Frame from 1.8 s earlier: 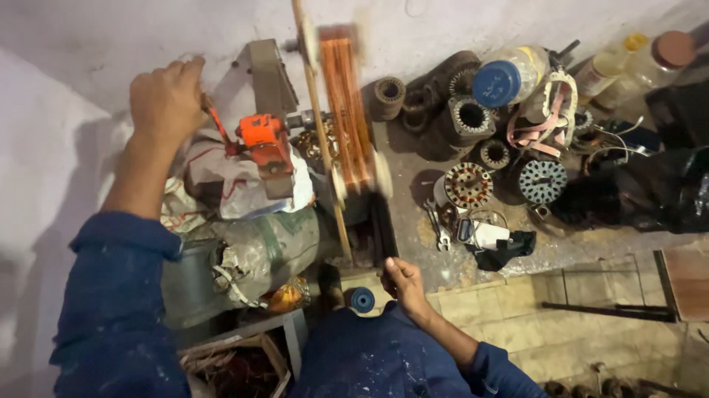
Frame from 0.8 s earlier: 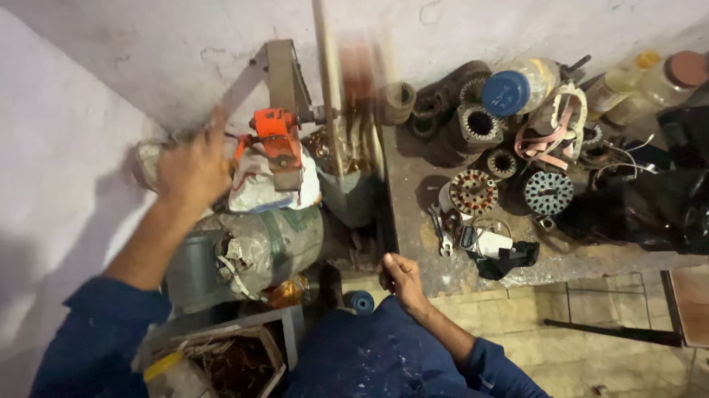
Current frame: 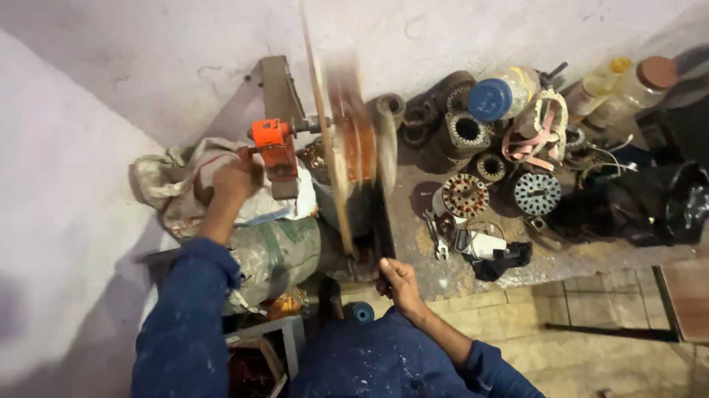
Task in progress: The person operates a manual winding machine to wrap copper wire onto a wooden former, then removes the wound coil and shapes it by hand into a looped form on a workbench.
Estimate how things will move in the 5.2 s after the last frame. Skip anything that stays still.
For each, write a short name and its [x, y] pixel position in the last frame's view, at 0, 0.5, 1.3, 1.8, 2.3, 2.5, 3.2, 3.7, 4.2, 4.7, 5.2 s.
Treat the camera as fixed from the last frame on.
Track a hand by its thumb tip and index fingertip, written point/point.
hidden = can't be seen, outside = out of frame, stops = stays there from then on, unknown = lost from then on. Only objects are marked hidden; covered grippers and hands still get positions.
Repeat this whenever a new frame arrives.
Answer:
orange winder crank handle: [246, 161] [234, 154] [248, 155] [242, 165] [230, 129] [236, 124] [242, 174] [233, 123] [250, 172] [229, 128] [249, 162]
wooden former with copper coil: [349, 133] [352, 132] [356, 136] [350, 109] [354, 129] [352, 124] [346, 115] [355, 104] [347, 110] [350, 112] [348, 120]
left hand: [259, 169]/[254, 167] [217, 151]/[213, 111] [255, 157]/[247, 151] [241, 196]/[237, 164] [209, 125]/[235, 112] [228, 111]/[238, 95] [238, 206]/[235, 166] [227, 91]/[223, 67] [261, 196]/[252, 190] [220, 109]/[213, 68] [258, 169]/[249, 166]
right hand: [385, 261]/[379, 279] [383, 254]/[377, 273] [387, 262]/[380, 282] [390, 278]/[381, 298] [386, 272]/[377, 290] [389, 277]/[379, 295] [389, 278]/[381, 298] [391, 278]/[382, 298] [391, 278]/[382, 297] [389, 272]/[380, 292] [391, 281]/[382, 301]

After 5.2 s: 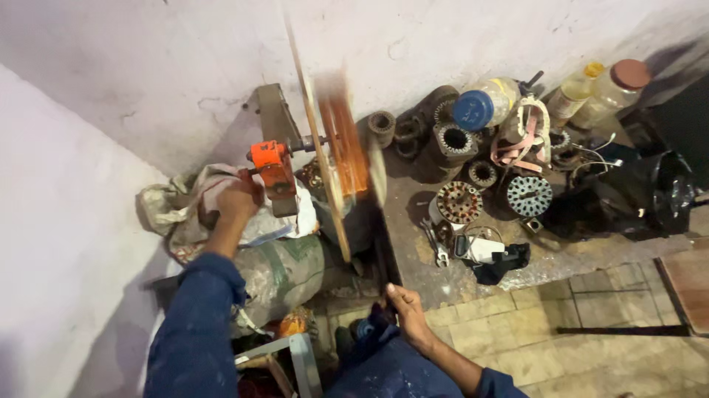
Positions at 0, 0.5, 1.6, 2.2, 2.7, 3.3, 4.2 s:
orange winder crank handle: [249, 184] [232, 170] [235, 174] [249, 165] [240, 187] [240, 150] [252, 185]
wooden former with copper coil: [341, 138] [344, 139] [341, 127] [342, 112] [341, 129] [344, 129] [350, 137]
left hand: [258, 190]/[250, 187] [215, 162]/[215, 120] [231, 177]/[213, 127] [259, 174]/[241, 148] [239, 202]/[227, 162] [235, 124]/[229, 108] [269, 201]/[256, 200]
right hand: [392, 288]/[385, 308] [390, 282]/[384, 302] [390, 279]/[385, 301] [392, 285]/[388, 304] [390, 278]/[389, 299] [391, 273]/[386, 293] [383, 241]/[383, 264]

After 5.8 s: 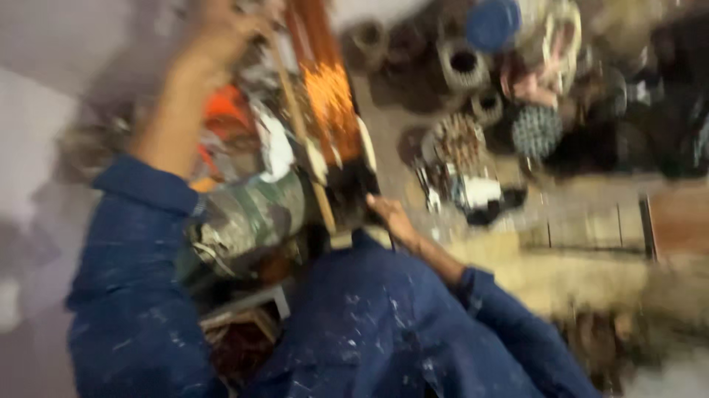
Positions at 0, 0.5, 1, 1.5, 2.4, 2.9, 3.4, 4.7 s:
wooden former with copper coil: hidden hidden [319, 95] [319, 95] [319, 95] [319, 95] [319, 95] [319, 58]
small copper wire bundle: [439, 180] [439, 180] [446, 183] [456, 181] [437, 187] [431, 210] [436, 204] [438, 196]
right hand: [373, 201]/[367, 210] [448, 201]/[455, 196] [442, 193]/[444, 187] [448, 207]/[454, 200] [442, 205]/[446, 200] [426, 215]/[440, 190] [431, 201]/[435, 191] [347, 92]/[345, 100]

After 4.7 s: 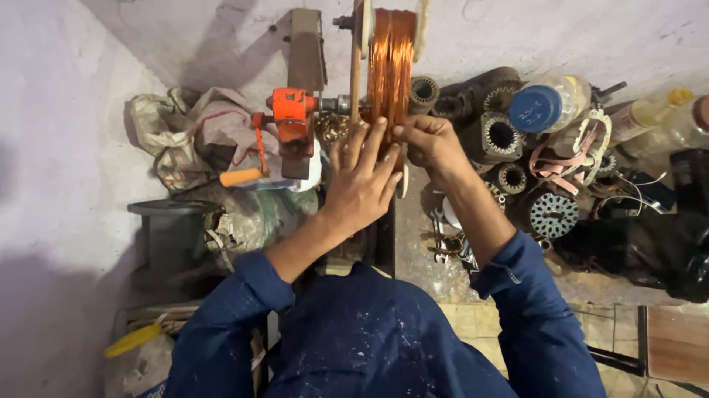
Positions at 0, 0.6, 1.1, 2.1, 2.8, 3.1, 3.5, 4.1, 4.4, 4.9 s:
left hand: [396, 174]/[394, 146] [394, 129]/[392, 122] [402, 127]/[398, 124] [332, 41]/[318, 23] [331, 38]/[317, 31] [334, 39]/[324, 32] [399, 133]/[397, 118] [400, 131]/[391, 127] [401, 129]/[393, 123] [355, 67]/[330, 28]
right hand: [403, 128]/[399, 134] [406, 127]/[402, 131] [420, 127]/[417, 116] [402, 125]/[405, 104] [403, 128]/[408, 126] [412, 128]/[408, 133] [414, 133]/[412, 123] [411, 122]/[406, 118] [434, 234]/[418, 225] outside

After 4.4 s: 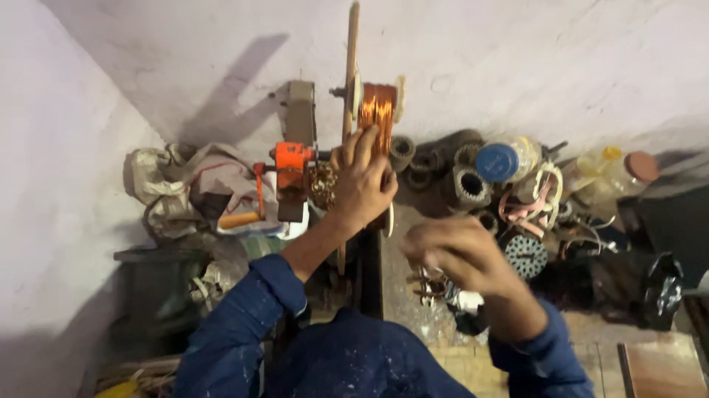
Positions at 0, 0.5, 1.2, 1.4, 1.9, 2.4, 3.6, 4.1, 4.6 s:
wooden former with copper coil: [374, 149] [373, 148] [390, 129] [386, 136] [381, 138] [379, 141] [384, 164] [379, 173] [364, 149]
left hand: [388, 173]/[381, 168] [350, 122]/[330, 92] [365, 132]/[374, 107] [366, 162]/[411, 125] [364, 158]/[413, 125] [371, 55]/[368, 27] [394, 178]/[423, 151] [381, 197]/[415, 160] [349, 249]/[349, 214]
right hand: [424, 253]/[410, 246] outside [340, 191]/[402, 157] [334, 180]/[403, 156] [356, 166]/[400, 147] [379, 212]/[405, 197] [363, 194]/[398, 177] [361, 205]/[402, 192] [388, 272]/[385, 254]

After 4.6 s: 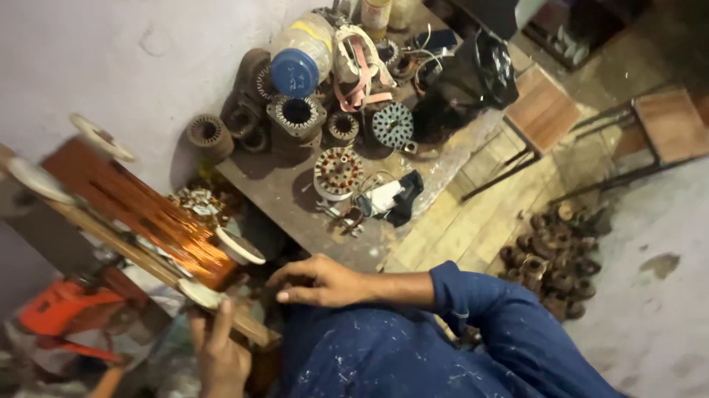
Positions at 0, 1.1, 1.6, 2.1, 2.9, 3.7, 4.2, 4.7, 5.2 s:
orange winder crank handle: [100, 358] [57, 359] [50, 360] [3, 314] [72, 359] [47, 317] [73, 365] [74, 340] [74, 319]
wooden former with copper coil: [138, 212] [148, 209] [155, 214] [174, 207] [162, 212] [172, 200] [149, 211] [142, 226] [161, 185]
left hand: [233, 312]/[195, 288] [106, 379]/[53, 356] outside/[53, 348] outside [107, 389]/[54, 362] [38, 289]/[4, 280] [103, 382]/[78, 373] [132, 233]/[113, 222] [107, 311]/[88, 311]
right hand: [281, 300]/[266, 283] [317, 293]/[304, 288] [311, 300]/[300, 295] [310, 298]/[299, 299] [312, 302]/[300, 302] [313, 304]/[300, 300] [307, 309]/[293, 304] [310, 308]/[296, 303] [317, 313]/[304, 305]

